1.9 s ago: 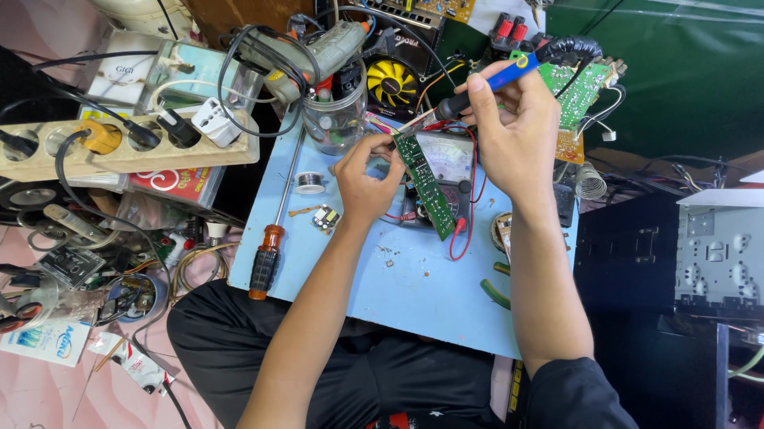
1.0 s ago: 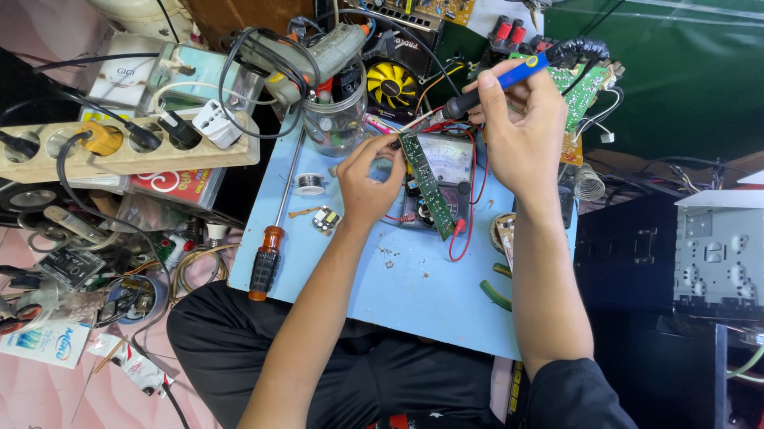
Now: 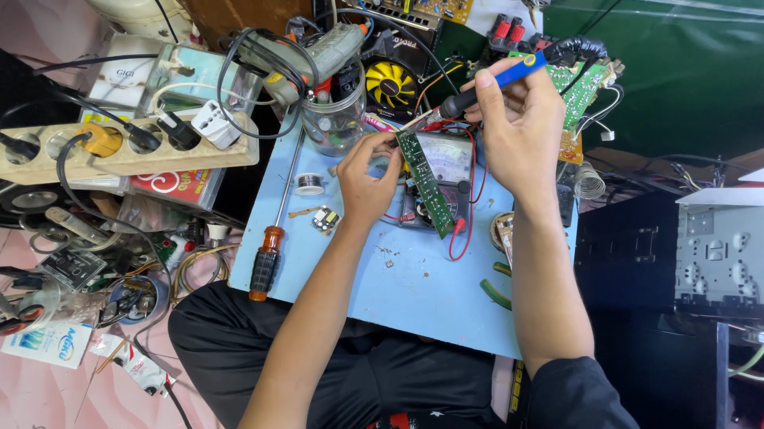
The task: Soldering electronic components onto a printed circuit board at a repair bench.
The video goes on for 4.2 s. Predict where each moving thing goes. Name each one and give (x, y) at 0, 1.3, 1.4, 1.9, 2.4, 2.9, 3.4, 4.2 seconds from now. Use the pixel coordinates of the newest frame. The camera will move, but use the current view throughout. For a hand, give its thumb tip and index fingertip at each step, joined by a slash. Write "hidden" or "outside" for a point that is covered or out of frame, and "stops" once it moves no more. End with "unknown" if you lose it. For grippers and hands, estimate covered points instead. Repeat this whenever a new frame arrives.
right hand: (483, 72)/(488, 76) (493, 69)/(494, 77) (493, 70)/(494, 78) (487, 78)/(485, 84) (482, 82)/(479, 88) (474, 88)/(476, 91) (486, 76)/(485, 82) (476, 77)/(480, 80)

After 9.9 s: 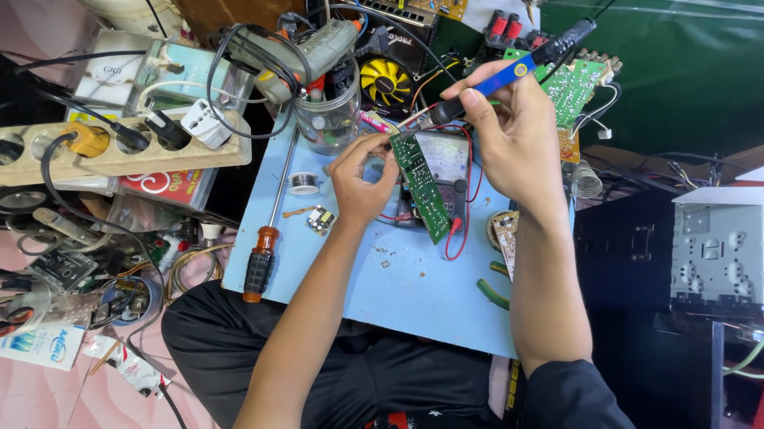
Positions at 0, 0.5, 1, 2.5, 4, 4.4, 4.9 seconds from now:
blue soldering iron: (486, 87) (484, 88) (503, 78) (504, 80) (499, 82) (506, 78) (500, 79)
right hand: (466, 91)/(470, 82) (467, 89)/(469, 83) (484, 75)/(483, 77) (484, 73)/(488, 78) (480, 77)/(481, 83) (487, 72)/(488, 78) (481, 75)/(485, 78)

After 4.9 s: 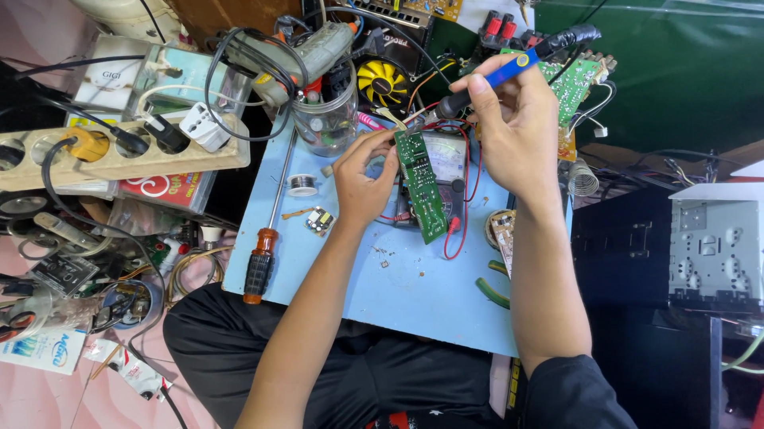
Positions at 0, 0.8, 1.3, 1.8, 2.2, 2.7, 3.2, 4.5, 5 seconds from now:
blue soldering iron: (493, 79) (491, 80) (493, 80) (492, 81) (488, 84) (482, 88) (475, 82) (478, 81) (486, 78)
right hand: (474, 75)/(479, 78) (475, 76)/(476, 77) (476, 76)/(480, 77) (476, 78)/(477, 78) (472, 84)/(475, 79) (467, 86)/(471, 78) (451, 83)/(468, 75) (452, 83)/(463, 80) (466, 78)/(494, 55)

